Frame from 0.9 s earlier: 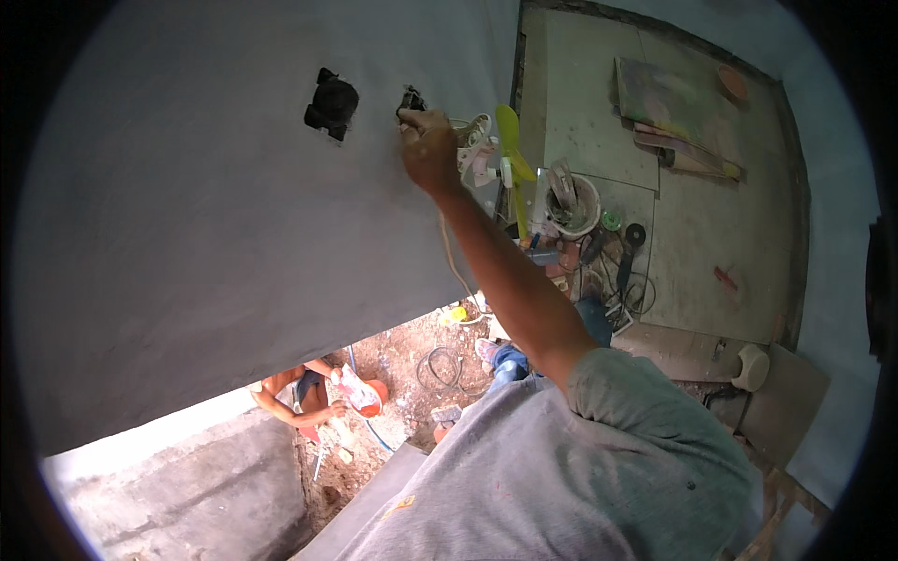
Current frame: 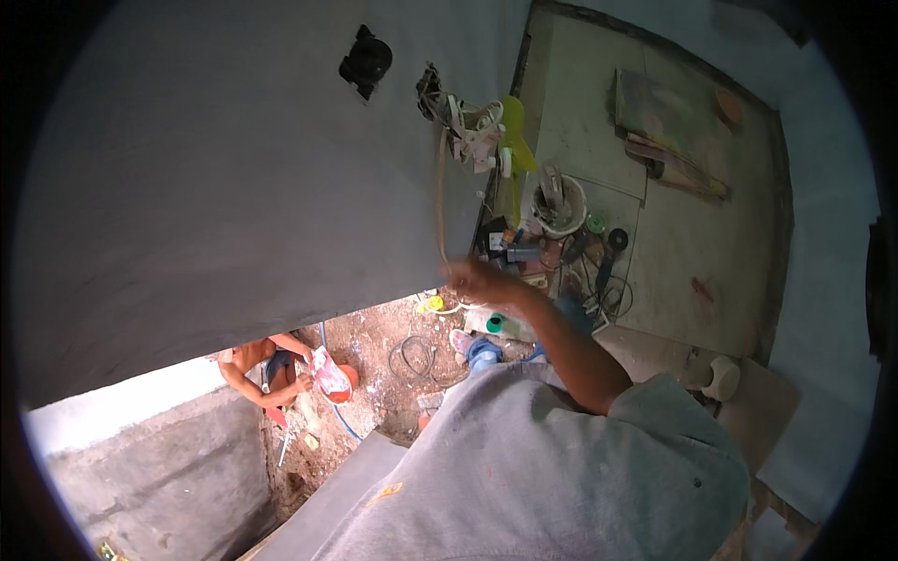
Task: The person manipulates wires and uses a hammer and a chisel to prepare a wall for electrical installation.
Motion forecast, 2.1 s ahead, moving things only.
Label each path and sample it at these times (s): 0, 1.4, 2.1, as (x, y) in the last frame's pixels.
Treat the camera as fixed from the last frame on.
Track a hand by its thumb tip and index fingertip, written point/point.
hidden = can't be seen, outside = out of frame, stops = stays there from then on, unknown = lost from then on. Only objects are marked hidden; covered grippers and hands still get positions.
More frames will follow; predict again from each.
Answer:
small chisel: hidden (446, 92) (563, 302)
right hand: (456, 289)/(455, 273) (457, 112)/(449, 72) (554, 302)/(560, 298)

